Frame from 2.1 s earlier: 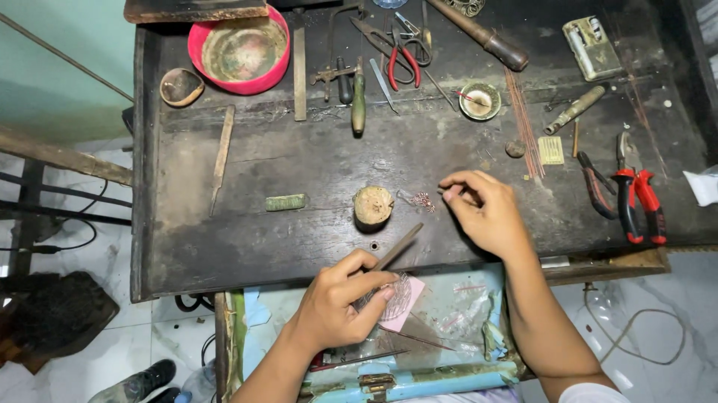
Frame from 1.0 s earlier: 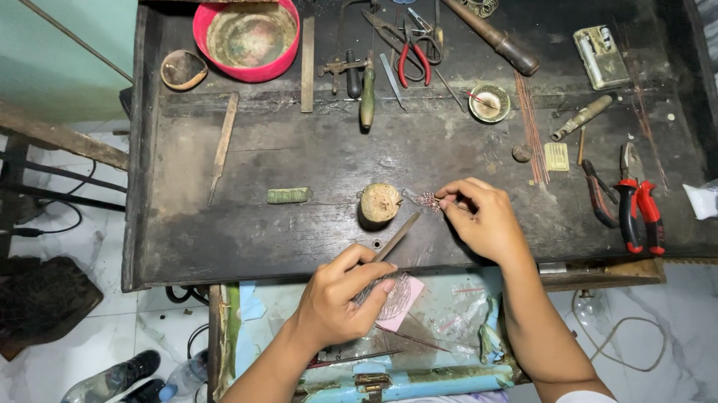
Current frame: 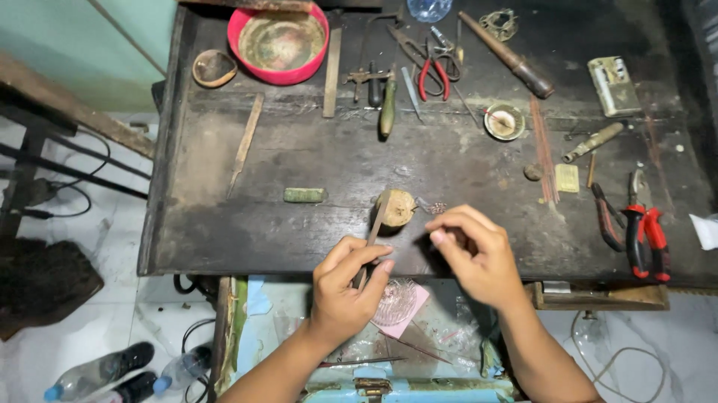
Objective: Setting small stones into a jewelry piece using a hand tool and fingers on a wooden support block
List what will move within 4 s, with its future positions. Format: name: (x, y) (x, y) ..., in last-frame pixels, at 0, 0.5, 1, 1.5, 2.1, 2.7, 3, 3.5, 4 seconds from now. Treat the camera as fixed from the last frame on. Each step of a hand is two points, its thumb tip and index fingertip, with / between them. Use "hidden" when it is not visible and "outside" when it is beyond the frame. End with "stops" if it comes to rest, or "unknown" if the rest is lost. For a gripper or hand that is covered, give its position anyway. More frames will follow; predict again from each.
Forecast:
flat metal hand file: (374, 232) (368, 234) (368, 237) (377, 245) (380, 255) (387, 235) (389, 229) (384, 245) (384, 248)
tiny copper jewelry piece: (429, 232) (390, 256) (394, 252) (404, 227) stops
left hand: (389, 261)/(390, 248) (386, 260)/(386, 251) (385, 258)/(391, 251) (364, 265)/(372, 240) (366, 277)/(375, 255) (376, 257)/(385, 233) (379, 241)/(393, 222) (372, 268)/(379, 245) (370, 273)/(379, 250)
right hand: (434, 234)/(428, 229) (402, 258)/(395, 254) (403, 255)/(398, 253) (415, 232)/(406, 224) (410, 234)/(403, 227) (411, 231)/(403, 224) (407, 229)/(402, 225) (410, 230)/(414, 232) (412, 231)/(414, 229)

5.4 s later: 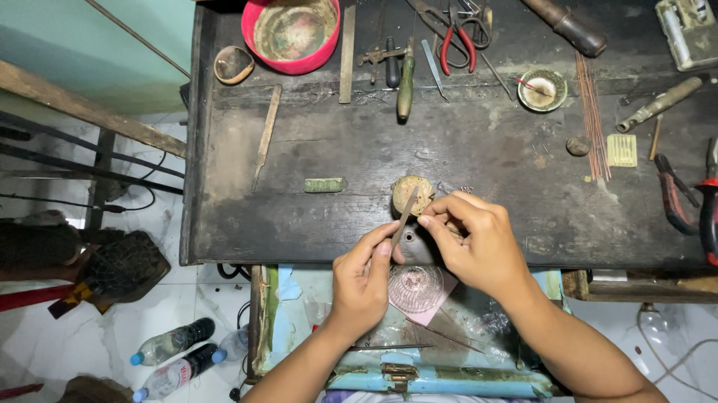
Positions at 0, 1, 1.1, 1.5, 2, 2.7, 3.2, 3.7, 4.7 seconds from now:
flat metal hand file: (402, 225) (400, 223) (396, 230) (408, 216) (407, 198) (402, 216) (421, 240) (403, 228) (382, 222)
tiny copper jewelry piece: (418, 215) (422, 210) (422, 210) (423, 211) (425, 208) (418, 249) (479, 185) hidden hidden
left hand: (387, 246)/(399, 224) (382, 242)/(399, 223) (382, 244)/(399, 224) (398, 244)/(412, 222) (398, 222)/(411, 200) (405, 249)/(411, 239) (430, 282)/(427, 262) (411, 262)/(413, 244) (400, 245)/(401, 243)
right hand: (424, 218)/(429, 220) (427, 213)/(428, 220) (428, 213)/(429, 222) (428, 214)/(428, 228) (425, 212)/(427, 231) (425, 244)/(424, 256) (488, 188)/(481, 181) (482, 190)/(475, 187) (415, 244)/(408, 241)

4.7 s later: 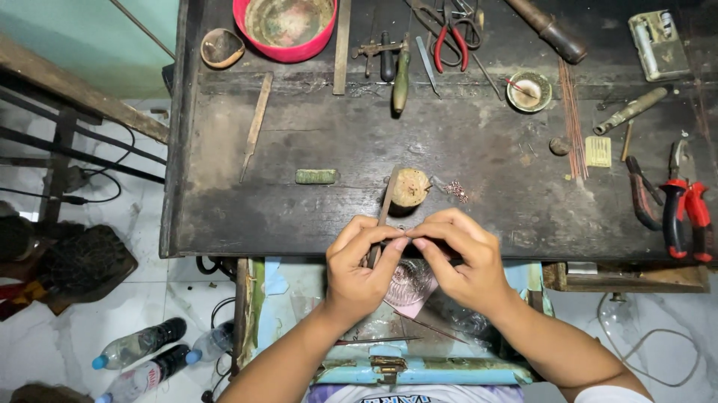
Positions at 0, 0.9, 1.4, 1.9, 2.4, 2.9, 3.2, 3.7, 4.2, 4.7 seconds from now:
flat metal hand file: (384, 213) (378, 204) (390, 232) (391, 234) (392, 232) (394, 228) (394, 228) (396, 224) (401, 211) (396, 223)
tiny copper jewelry piece: (407, 235) (417, 209) stops
left hand: (401, 236)/(402, 233) (374, 230)/(379, 202) (376, 251)/(388, 231) (376, 257)/(386, 233) (379, 257)/(387, 232) (381, 253)/(391, 229) (382, 253)/(390, 228) (384, 247)/(394, 224) (389, 228)/(405, 207) (385, 248)/(394, 222)
right hand: (416, 235)/(409, 232) (425, 211)/(418, 206) (423, 212)/(416, 203) (423, 212)/(414, 203) (422, 212)/(414, 203) (423, 213)/(414, 204) (422, 211)/(415, 203) (423, 211)/(414, 201) (423, 208)/(413, 205) (424, 211)/(424, 209)

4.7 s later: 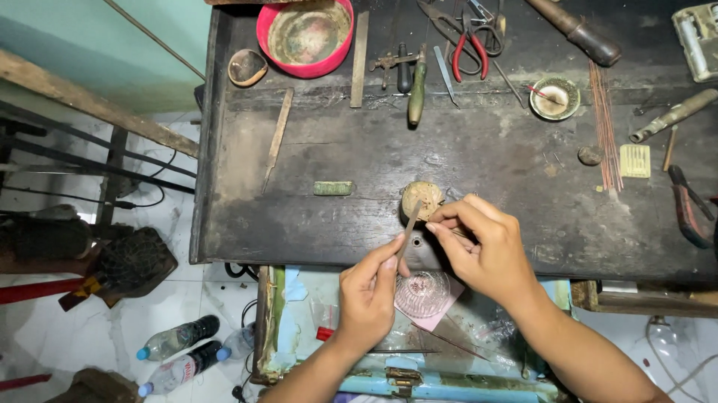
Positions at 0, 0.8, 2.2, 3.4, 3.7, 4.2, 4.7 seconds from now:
flat metal hand file: (406, 237) (404, 235) (399, 236) (401, 232) (403, 224) (403, 219) (390, 222)
tiny copper jewelry piece: (426, 221) (425, 218) (429, 213) (427, 214) (426, 213) (427, 207) (433, 205)
left hand: (395, 262)/(404, 236) (390, 250)/(405, 230) (385, 250)/(402, 230) (387, 241)/(406, 223) (388, 237)/(406, 217) (389, 229)/(404, 208) (400, 235)/(402, 214)
right hand: (435, 225)/(435, 224) (432, 219)/(435, 217) (437, 216)/(435, 222) (430, 218)/(431, 233) (431, 216)/(431, 235) (431, 210)/(431, 230) (434, 209)/(435, 232)

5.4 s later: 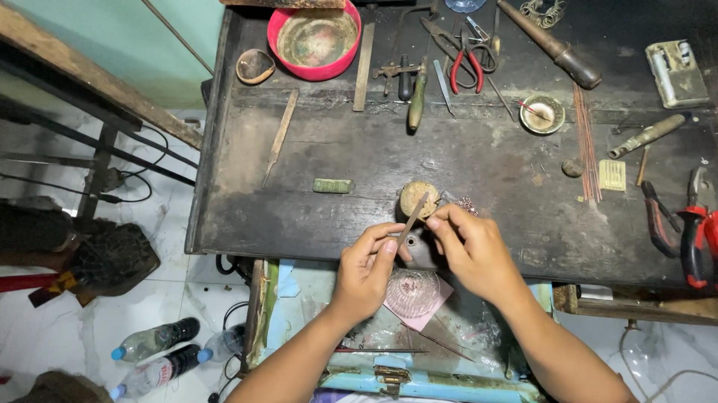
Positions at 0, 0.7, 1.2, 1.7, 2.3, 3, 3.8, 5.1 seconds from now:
flat metal hand file: (407, 227) (409, 226) (404, 219) (413, 225) (415, 224) (428, 249) (410, 239) (388, 233)
tiny copper jewelry piece: (427, 218) (427, 221) (427, 223) (428, 223) (430, 221) (483, 207) hidden hidden
tiny copper jewelry piece: hidden hidden hidden hidden hidden hidden (486, 218) (411, 253)
left hand: (391, 242)/(405, 227) (394, 243)/(407, 228) (392, 230)/(405, 213) (404, 246)/(411, 232) (407, 240)/(414, 225) (422, 276)/(424, 272) (408, 263)/(417, 252) (403, 252)/(406, 248)
right hand: (433, 219)/(430, 230) (437, 229)/(436, 231) (435, 227)/(434, 233) (434, 227)/(433, 236) (434, 223)/(432, 241) (494, 206)/(486, 202) (502, 225)/(484, 215) (421, 254)/(411, 250)

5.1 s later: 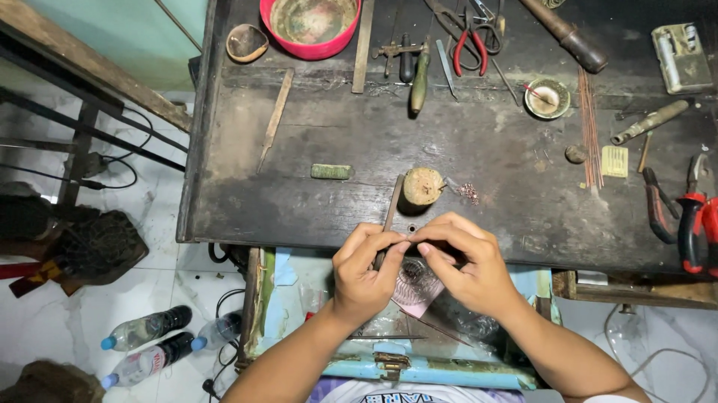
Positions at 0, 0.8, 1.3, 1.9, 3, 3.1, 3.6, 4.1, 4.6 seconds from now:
flat metal hand file: (388, 221) (397, 214) (392, 219) (405, 230) (417, 209) (418, 207) (412, 209) (418, 207) (420, 206)
tiny copper jewelry piece: (412, 241) (412, 240) (437, 210) (429, 206) stops
left hand: (404, 239)/(407, 236) (404, 236)/(411, 238) (379, 231)/(388, 206) (390, 249)/(401, 228) (403, 230)/(416, 210) (408, 219)/(420, 199) (401, 226)/(414, 204) (403, 231)/(418, 211) (403, 235)/(412, 208)
right hand: (422, 242)/(412, 238) (421, 246)/(421, 242) (442, 213)/(436, 208) (438, 209)/(431, 203) (436, 209)/(428, 205) (436, 209)/(428, 206) (437, 208)/(441, 210) stops

